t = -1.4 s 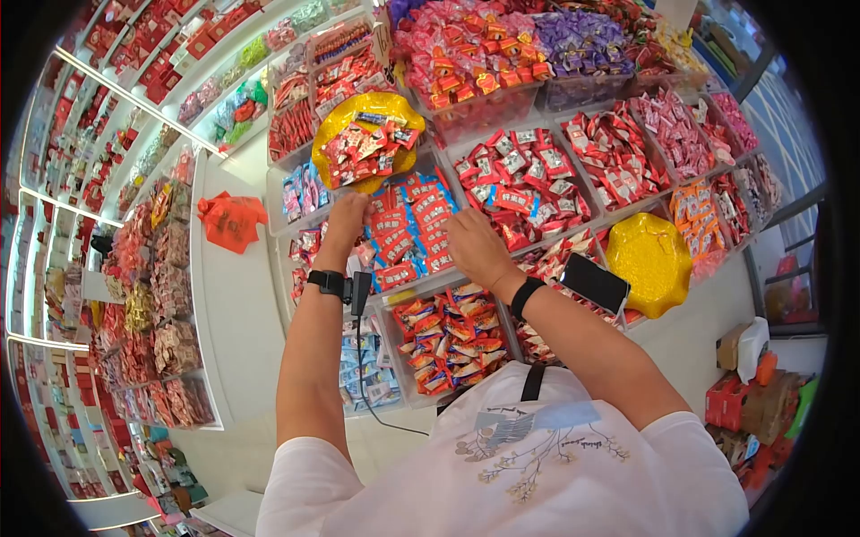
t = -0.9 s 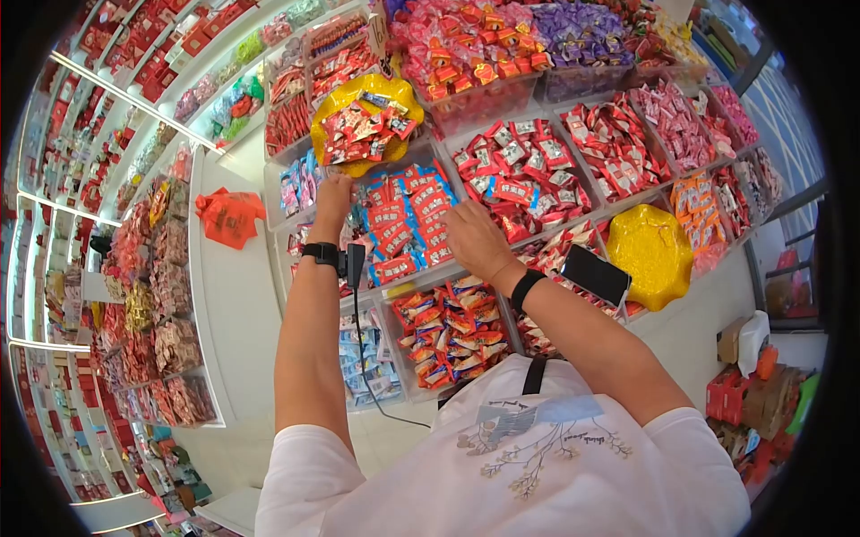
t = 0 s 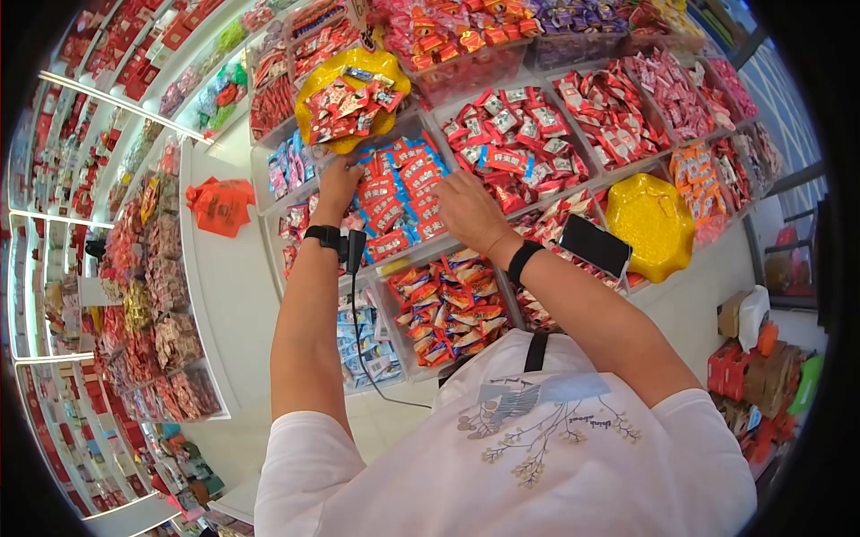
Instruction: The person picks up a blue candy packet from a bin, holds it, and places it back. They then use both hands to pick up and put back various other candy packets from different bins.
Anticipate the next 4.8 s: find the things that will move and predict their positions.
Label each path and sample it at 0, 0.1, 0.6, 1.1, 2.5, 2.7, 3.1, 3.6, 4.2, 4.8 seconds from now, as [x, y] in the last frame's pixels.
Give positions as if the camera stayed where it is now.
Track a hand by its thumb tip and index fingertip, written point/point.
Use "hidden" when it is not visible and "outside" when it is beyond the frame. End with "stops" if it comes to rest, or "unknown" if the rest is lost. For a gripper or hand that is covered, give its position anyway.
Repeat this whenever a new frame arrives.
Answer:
small red candy packet: [355, 165] [355, 165] [332, 169] [410, 210] [434, 188] stops
left hand: [360, 165]/[353, 162] [359, 164]/[353, 161] [336, 165]/[336, 162] [399, 190]/[401, 190] [345, 179]/[349, 175] [348, 181]/[350, 178] [358, 165]/[363, 151] [370, 163]/[372, 150] [339, 166]/[339, 158] [400, 195]/[400, 193]
right hand: [444, 204]/[442, 198] [443, 205]/[442, 198] [444, 206]/[440, 198] [430, 212]/[436, 186] [436, 199]/[438, 187] [436, 199]/[439, 188] [436, 200]/[439, 188] [437, 200]/[440, 189] [438, 201]/[438, 189] [437, 204]/[434, 171]

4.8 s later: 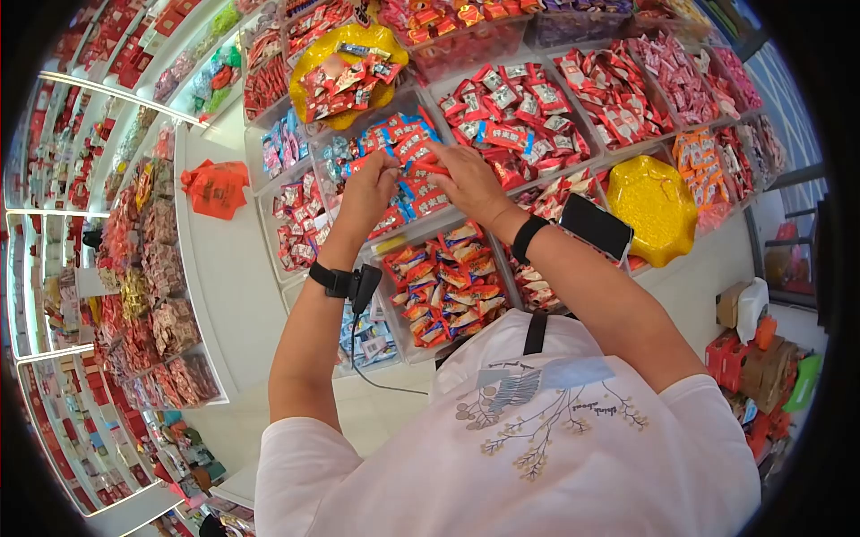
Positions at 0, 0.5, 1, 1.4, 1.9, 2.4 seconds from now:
small red candy packet: [392, 164] [414, 175] stops
left hand: [395, 170]/[395, 169] [396, 175]/[398, 175] [366, 157]/[368, 152] [354, 158]/[358, 153] [357, 165]/[353, 166] [381, 139]/[366, 139]
right hand: [433, 180]/[430, 146] [430, 184]/[426, 163] [430, 188]/[428, 170] unknown

